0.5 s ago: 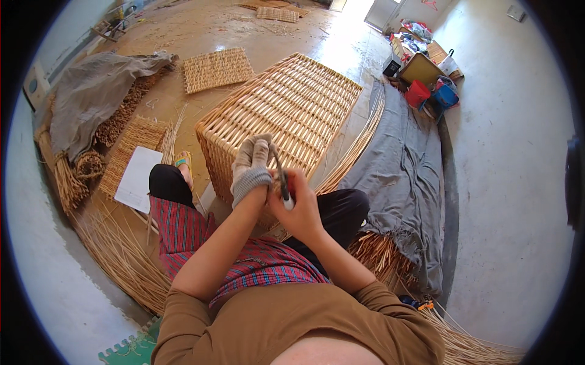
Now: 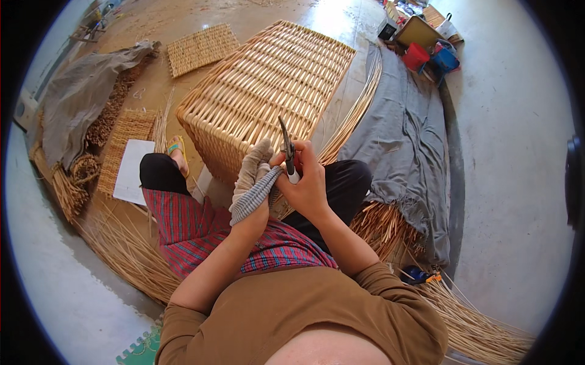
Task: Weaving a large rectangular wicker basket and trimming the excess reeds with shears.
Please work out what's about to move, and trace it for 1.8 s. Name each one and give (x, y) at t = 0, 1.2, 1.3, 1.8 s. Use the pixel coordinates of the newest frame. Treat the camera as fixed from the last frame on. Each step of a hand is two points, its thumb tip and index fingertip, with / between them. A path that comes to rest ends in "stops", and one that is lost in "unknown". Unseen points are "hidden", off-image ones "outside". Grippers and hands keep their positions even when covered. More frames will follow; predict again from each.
metal shears with black and white handles: (288, 149) (284, 225) (277, 211) (246, 234)
left hand: (265, 163)/(264, 142) (266, 239)/(264, 222) (267, 234)/(267, 221) (238, 226)/(238, 211)
right hand: (276, 170)/(286, 146) (268, 235)/(271, 231) (274, 209)/(279, 202) (243, 254)/(247, 226)

